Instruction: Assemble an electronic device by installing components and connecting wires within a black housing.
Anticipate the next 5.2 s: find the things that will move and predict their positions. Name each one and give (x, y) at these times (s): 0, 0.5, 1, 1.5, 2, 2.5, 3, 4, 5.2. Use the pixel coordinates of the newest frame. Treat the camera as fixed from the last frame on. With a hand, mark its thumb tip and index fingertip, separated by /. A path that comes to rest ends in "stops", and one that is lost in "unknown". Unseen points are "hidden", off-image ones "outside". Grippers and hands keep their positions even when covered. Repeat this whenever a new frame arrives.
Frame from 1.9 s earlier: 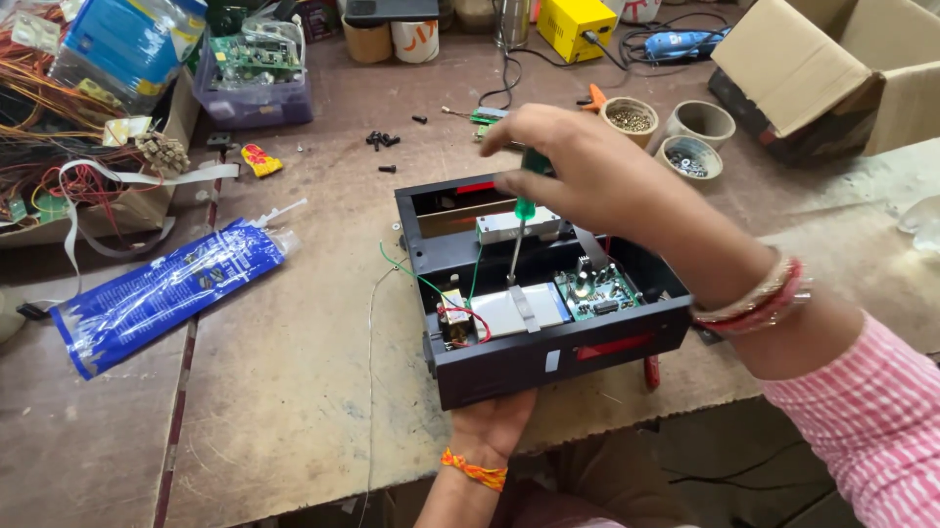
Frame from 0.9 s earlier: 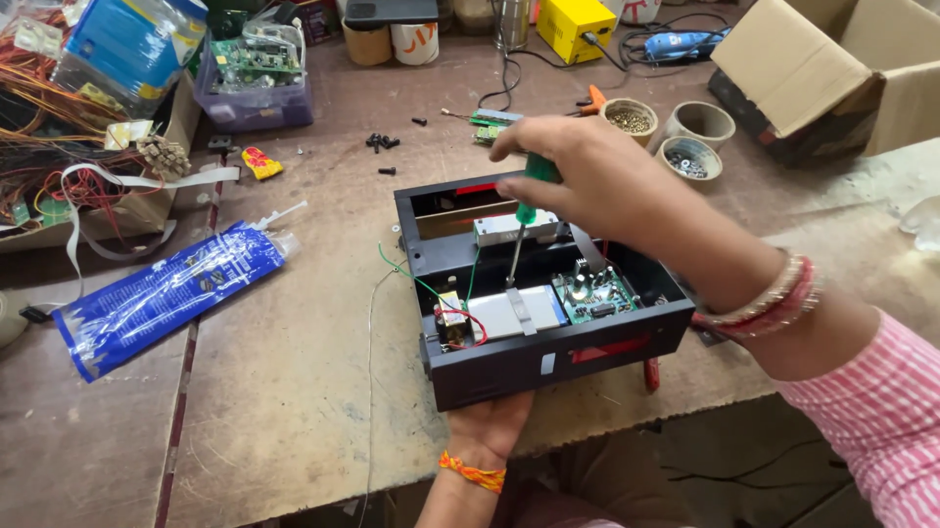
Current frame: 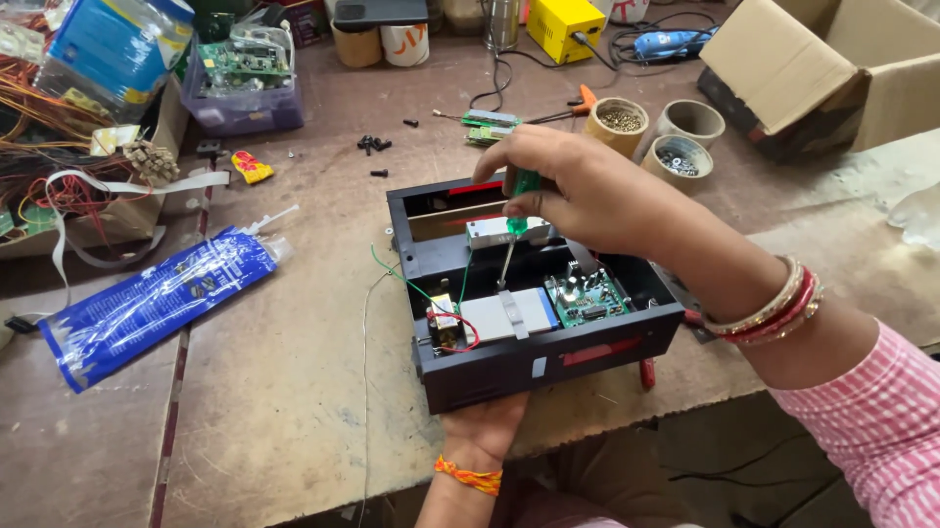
green-handled screwdriver: (517, 223) (509, 224) (524, 217) (650, 183) (653, 203) stops
pair of thin green wires: (423, 293) (423, 293) (423, 293) (423, 293) (444, 306) (484, 303) (473, 276) (454, 268) (465, 276)
left hand: (449, 348)/(484, 320) (454, 344)/(483, 322) (454, 342)/(484, 316) (465, 416)/(499, 407) (434, 307)/(449, 296) (484, 298)/(466, 291) (475, 311)/(469, 303) (467, 282)/(459, 281) (454, 281)/(439, 294)
right hand: (511, 216)/(483, 179) (502, 217)/(460, 171) (509, 188)/(519, 161) (658, 180)/(670, 173) (451, 341)/(447, 313) (506, 320)/(505, 312) (489, 295)/(490, 287) (466, 310)/(463, 295) (471, 285)/(461, 293)

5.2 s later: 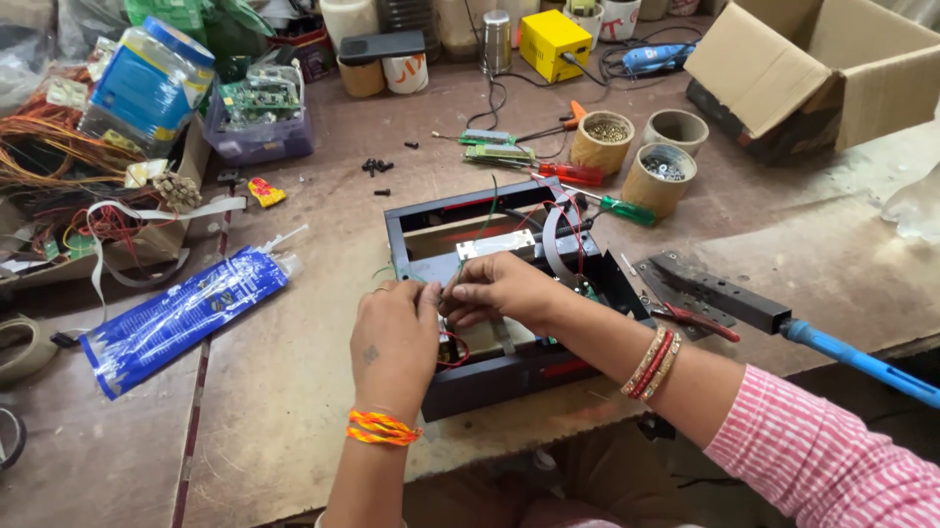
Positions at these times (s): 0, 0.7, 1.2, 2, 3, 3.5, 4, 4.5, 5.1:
pair of thin green wires: (449, 282) (441, 267) (446, 270) (440, 258) (474, 278) stops
left hand: (434, 286)/(422, 299) (440, 268)/(433, 262) (389, 224)/(382, 221) (437, 260)/(434, 253) (477, 249)/(478, 245) (468, 174)/(458, 140) (480, 240)/(483, 235) (480, 222)/(476, 195) (480, 238)/(488, 225)
right hand: (455, 290)/(447, 299) (450, 290)/(440, 293) (453, 288)/(448, 290) (453, 280)/(446, 281) (487, 267)/(473, 261) (486, 260)/(477, 259) (495, 251)/(489, 244) (487, 253)/(481, 243) (496, 242)/(487, 231)

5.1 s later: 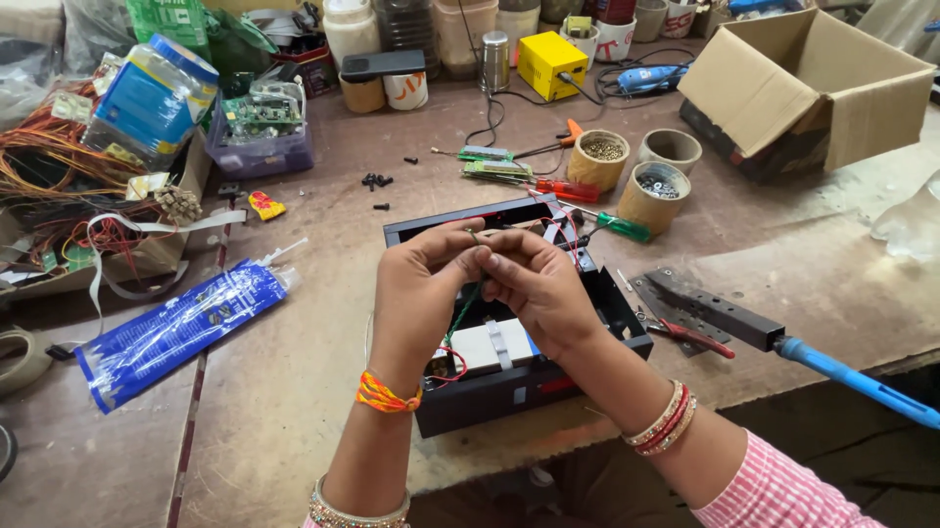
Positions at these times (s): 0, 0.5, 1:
left hand: (480, 251)/(487, 239) (473, 247)/(450, 191) (474, 243)/(476, 231)

